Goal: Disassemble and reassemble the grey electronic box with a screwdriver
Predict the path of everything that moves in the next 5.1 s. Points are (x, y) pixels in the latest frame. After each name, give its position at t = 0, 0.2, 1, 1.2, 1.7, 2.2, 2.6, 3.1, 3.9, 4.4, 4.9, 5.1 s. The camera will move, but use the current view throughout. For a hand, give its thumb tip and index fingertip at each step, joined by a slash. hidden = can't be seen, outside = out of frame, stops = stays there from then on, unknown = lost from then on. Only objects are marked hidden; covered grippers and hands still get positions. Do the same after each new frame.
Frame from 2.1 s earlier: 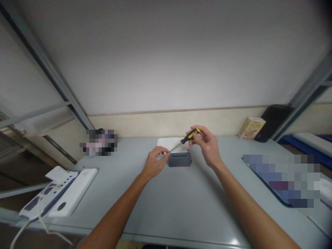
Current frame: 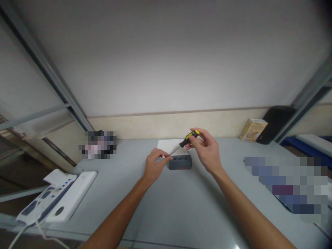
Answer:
black and yellow screwdriver: (185, 142) (186, 141) (183, 142) (177, 141) (185, 141) (193, 144) (193, 144) (201, 144) (196, 153) (197, 151) (186, 169) (187, 168)
grey electronic box: (180, 163) (180, 162) (180, 162) (180, 162) (180, 163) (180, 163) (180, 164) (180, 163) (181, 164) (180, 168) (177, 170) (177, 170)
left hand: (173, 157)/(170, 158) (174, 160)/(171, 151) (175, 164)/(171, 156) (175, 164)/(171, 157) (175, 164)/(171, 159) (174, 163)/(172, 161) (174, 163)/(173, 159) (175, 164)/(171, 161) (172, 162)/(172, 158) (171, 159)/(173, 163) (175, 164)/(177, 162) (175, 164)/(177, 162)
right hand: (191, 136)/(192, 130) (192, 136)/(193, 129) (186, 139)/(186, 130) (178, 138)/(175, 128) (186, 135)/(188, 132) (201, 135)/(199, 137) (201, 135)/(199, 138) (207, 135)/(205, 141) (197, 139)/(194, 144) (197, 140)/(197, 144) (181, 165)/(182, 167) (182, 163)/(182, 164)

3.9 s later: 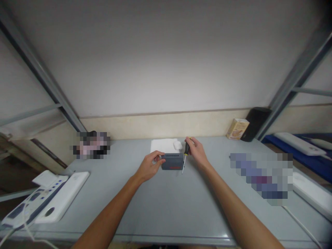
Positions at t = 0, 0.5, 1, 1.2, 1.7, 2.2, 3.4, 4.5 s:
black and yellow screwdriver: (186, 151) (187, 148) (176, 164) (176, 163) (184, 155) (187, 152) (197, 161) (193, 165)
grey electronic box: (172, 162) (172, 166) (169, 167) (169, 168) (173, 167) stops
left hand: (164, 160)/(164, 156) (163, 157)/(165, 160) (166, 162)/(169, 159) (166, 162)/(169, 160) (168, 161)/(172, 161) (171, 164)/(172, 162) (160, 152)/(162, 151) (179, 174)/(186, 167)
right hand: (186, 137)/(184, 143) (186, 138)/(187, 142) (171, 161)/(171, 163) (171, 159)/(172, 160) (189, 145)/(189, 148) (192, 142)/(192, 144) (201, 152)/(202, 154) (194, 155)/(195, 159)

